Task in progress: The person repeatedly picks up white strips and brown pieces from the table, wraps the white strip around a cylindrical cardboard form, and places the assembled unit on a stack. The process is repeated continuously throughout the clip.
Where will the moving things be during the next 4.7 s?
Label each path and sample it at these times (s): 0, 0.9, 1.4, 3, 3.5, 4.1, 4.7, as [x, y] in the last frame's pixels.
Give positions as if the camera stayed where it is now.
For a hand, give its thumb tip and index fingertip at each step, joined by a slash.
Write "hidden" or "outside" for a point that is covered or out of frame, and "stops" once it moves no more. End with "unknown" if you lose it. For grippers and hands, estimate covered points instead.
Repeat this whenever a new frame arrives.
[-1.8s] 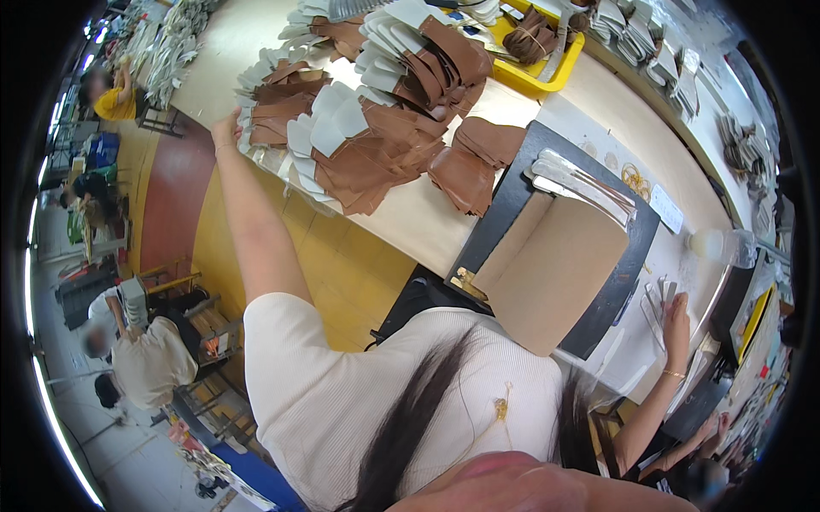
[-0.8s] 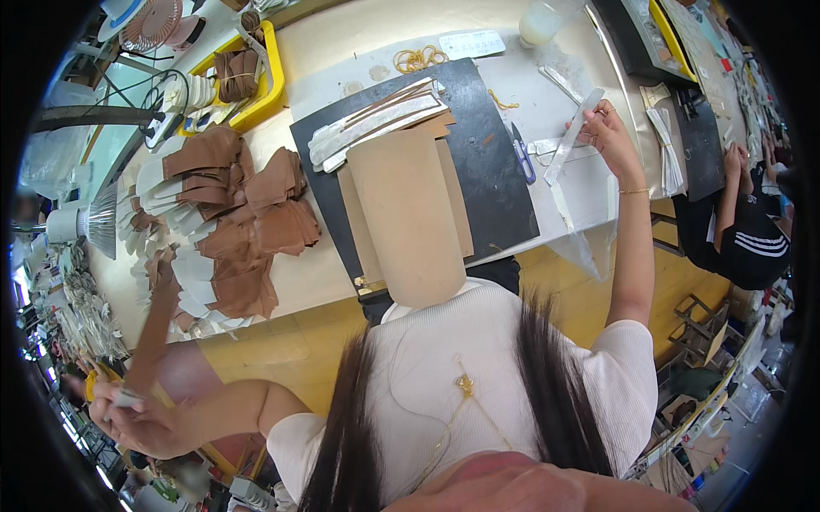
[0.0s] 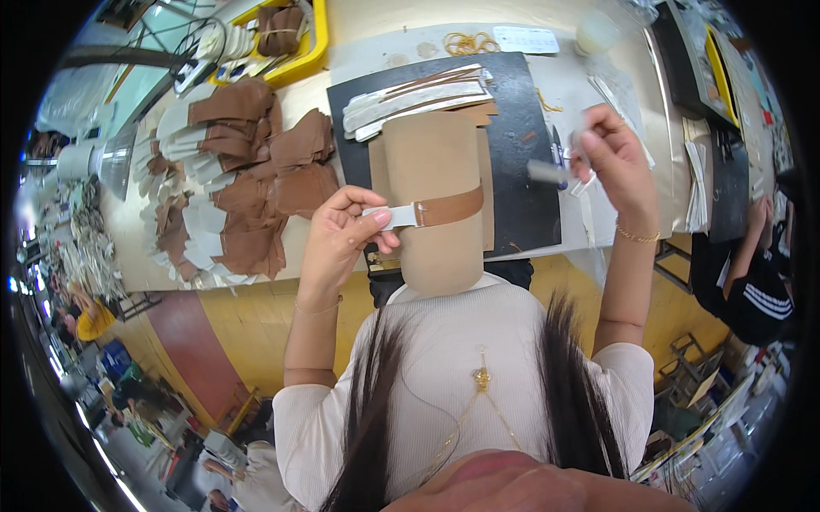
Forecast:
brown leather strip with grey tab: [442, 209] [405, 219] [424, 220] [428, 209] [427, 214] [428, 210] [457, 202]
white backing strip: [553, 173] [411, 214] [435, 214] [431, 220] [421, 223] [419, 222] [446, 195]
left hand: [382, 212]/[381, 203] [383, 219]/[390, 197] [382, 218]/[386, 198] [351, 212]/[345, 178] [373, 204]/[361, 176] [374, 202]/[364, 171] [361, 206]/[339, 171]
right hand: [582, 132]/[574, 126] [409, 211]/[420, 203] [426, 217]/[437, 201] [496, 208]/[508, 178] [477, 199]/[490, 174] [475, 183]/[487, 166] [385, 275]/[382, 212]

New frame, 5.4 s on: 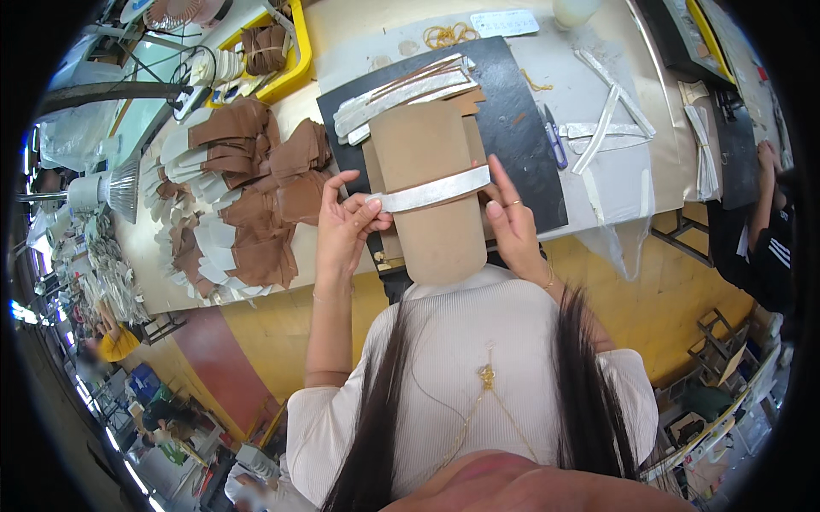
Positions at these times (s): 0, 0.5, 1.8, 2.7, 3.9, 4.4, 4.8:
white backing strip: [433, 192] [420, 181] [405, 97] stops
brown leather strip with grey tab: hidden hidden hidden [182, 285] [414, 220] [415, 218] [427, 215]
white backing strip: [598, 131] [598, 131] [605, 70] [632, 96] [405, 216] [406, 214] [420, 211]
left hand: [374, 201]/[355, 176] [355, 195]/[341, 172] [190, 278]/[191, 273] [159, 295]/[158, 300] [378, 204]/[396, 199] [394, 215]/[398, 199] [391, 211]/[389, 186]
right hand: [493, 197]/[493, 157] [584, 146]/[551, 84] [621, 101]/[627, 86] [643, 73]/[644, 62] [423, 206]/[435, 204] [423, 205]/[435, 205] [448, 206]/[449, 181]

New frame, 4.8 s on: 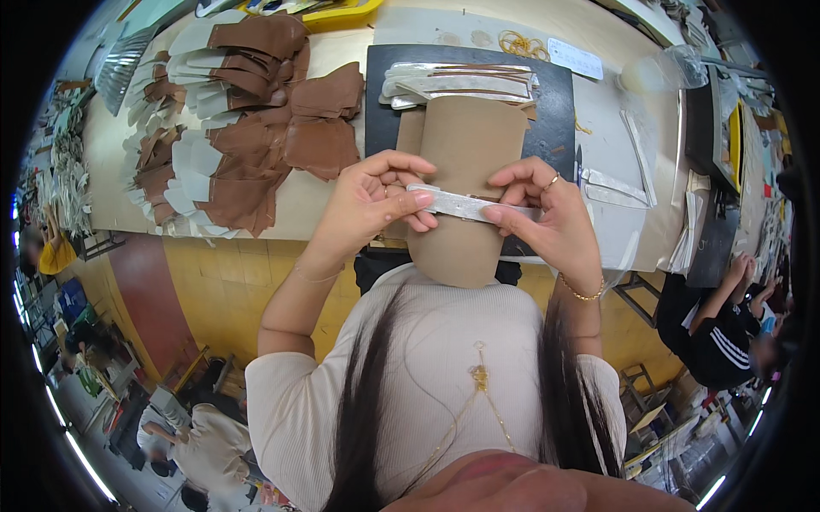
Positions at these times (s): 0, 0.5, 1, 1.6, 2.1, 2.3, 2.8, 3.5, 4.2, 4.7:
brown leather strip with grey tab: [461, 211] [464, 214] [464, 196] [448, 205] [447, 205] [447, 203] [504, 201] [466, 204] [497, 187] [470, 78]
white backing strip: [464, 206] [463, 209] [465, 207] [450, 212] [437, 213] [437, 211] [496, 195] [463, 208] [491, 179] [465, 81]
left hand: [427, 194]/[428, 167] [423, 193]/[421, 153] [384, 186]/[378, 138] [396, 187]/[388, 146] [395, 187]/[386, 145] [396, 186]/[386, 145] [399, 194]/[381, 156] [413, 196]/[404, 163] [385, 172]/[384, 159] [390, 68]/[383, 56]
right hand: [488, 210]/[495, 186] [486, 208]/[501, 182] [520, 221]/[535, 180] [505, 209]/[518, 182] [505, 201]/[508, 182] [502, 199]/[502, 191] [432, 261]/[433, 200] [522, 239]/[524, 176] [630, 193]/[620, 133] [543, 83]/[565, 53]

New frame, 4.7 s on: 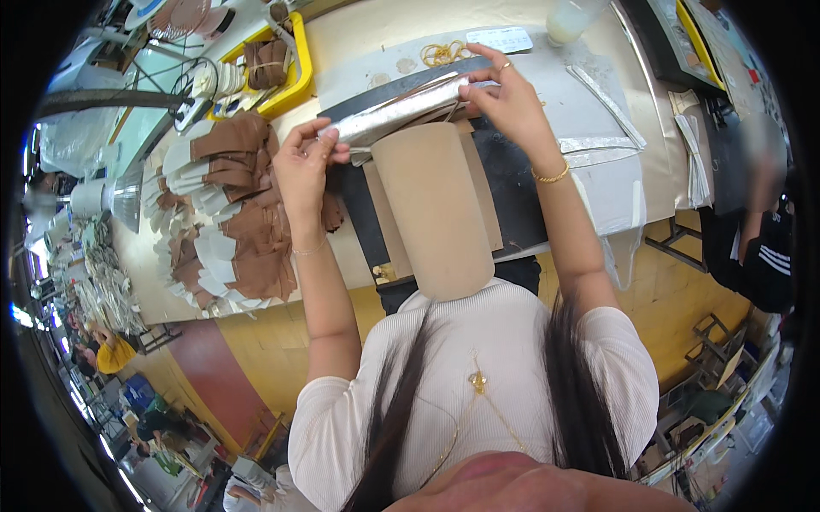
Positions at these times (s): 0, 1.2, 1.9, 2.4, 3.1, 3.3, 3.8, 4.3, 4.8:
brown leather strip with grey tab: hidden hidden [201, 286] [167, 293] [464, 207] [449, 210] [432, 221] [428, 222] [435, 211]
white backing strip: [607, 106] [591, 82] [586, 101] [398, 288] [544, 284] [528, 203] [421, 219] [421, 219] [433, 218]
left hand: [332, 130]/[326, 122] [151, 323]/[146, 325] [177, 278]/[179, 284] [133, 303]/[134, 305] [372, 222]/[370, 201] [403, 215]/[407, 201] [373, 206]/[398, 205] [399, 223]/[401, 206] [401, 220]/[402, 207]
right hand: [462, 83]/[472, 43] [612, 93]/[614, 88] [598, 98]/[600, 93] [440, 259]/[423, 260] [545, 260]/[538, 252] [547, 206]/[547, 203] [442, 209]/[455, 213] [443, 210]/[458, 212] [456, 218]/[468, 213]

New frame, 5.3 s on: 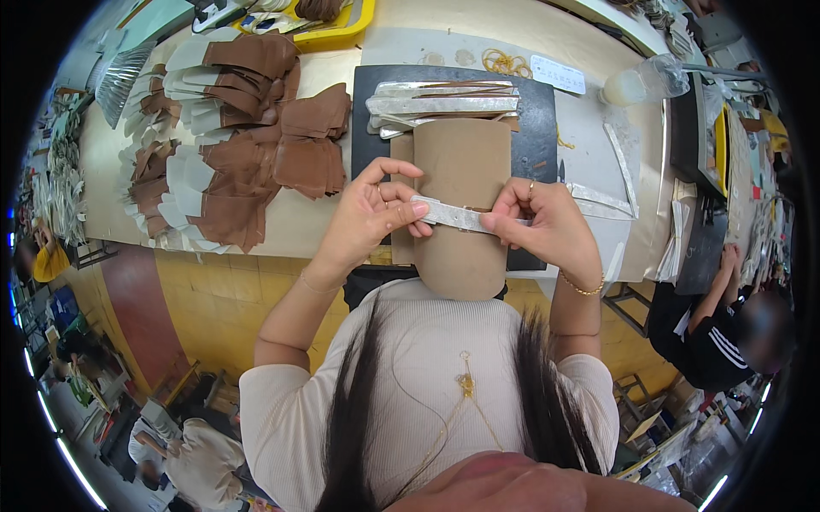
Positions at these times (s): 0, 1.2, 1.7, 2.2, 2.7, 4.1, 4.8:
brown leather strip with grey tab: [461, 212] [442, 212] [432, 209] [445, 209] [432, 217] [470, 146] hidden
white backing strip: [461, 219] [471, 217] [469, 218] [469, 217] [457, 213] [487, 155] [490, 103]
white backing strip: [624, 169] [624, 169] [624, 169] [624, 169] [624, 169] [624, 169] [613, 143]
white backing strip: [625, 170] [625, 170] [625, 170] [625, 170] [625, 170] [625, 170] [614, 145]
left hand: [423, 205]/[417, 174] [392, 200]/[381, 165] [392, 197]/[377, 161] [394, 197]/[381, 162] [380, 209]/[367, 173] [355, 162]/[356, 146] [341, 113]/[328, 85]
right hand: [483, 222]/[503, 224] [505, 208]/[509, 219] [492, 207]/[494, 215] [495, 202]/[490, 202] [482, 265]/[497, 210] [555, 153]/[569, 114] [620, 154]/[624, 147]

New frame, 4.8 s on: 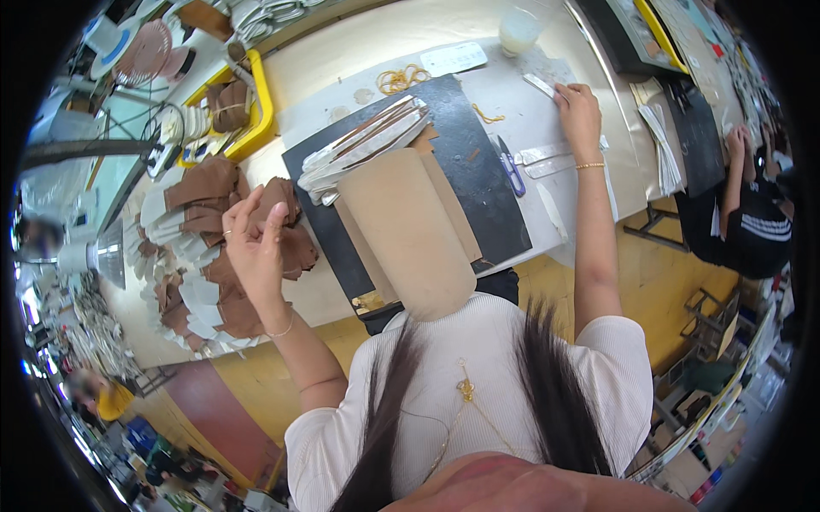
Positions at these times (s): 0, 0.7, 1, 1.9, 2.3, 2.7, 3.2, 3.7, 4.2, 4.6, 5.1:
white backing strip: [546, 88] [541, 97] [484, 97] [432, 175] [408, 168] [343, 179] [412, 170] [481, 120] [486, 133] [474, 137] [501, 113]
white backing strip: [547, 90] [543, 98] [489, 95] [457, 155] [505, 130] [626, 123] hidden hidden hidden hidden [484, 131]
brown leather strip with grey tab: hidden hidden hidden hidden hidden hidden hidden hidden [189, 326] [182, 332] [154, 309]
left hand: [279, 207]/[259, 189] [236, 253]/[224, 241] [340, 178]/[330, 152] [438, 171]/[428, 165] [406, 153]/[407, 146] [330, 154]/[335, 153] [418, 175]/[404, 150] [150, 335]/[144, 335] [169, 326]/[162, 330] [161, 330]/[162, 337] [136, 375]/[125, 359]
right hand: [559, 94]/[560, 86] [553, 98]/[555, 92] [512, 103]/[510, 94] [440, 178]/[457, 152] [522, 118]/[511, 112] [678, 124]/[663, 102] [457, 145]/[456, 99] [499, 99]/[491, 89] [505, 112]/[500, 98] [497, 109]/[490, 98] [519, 110]/[513, 89]

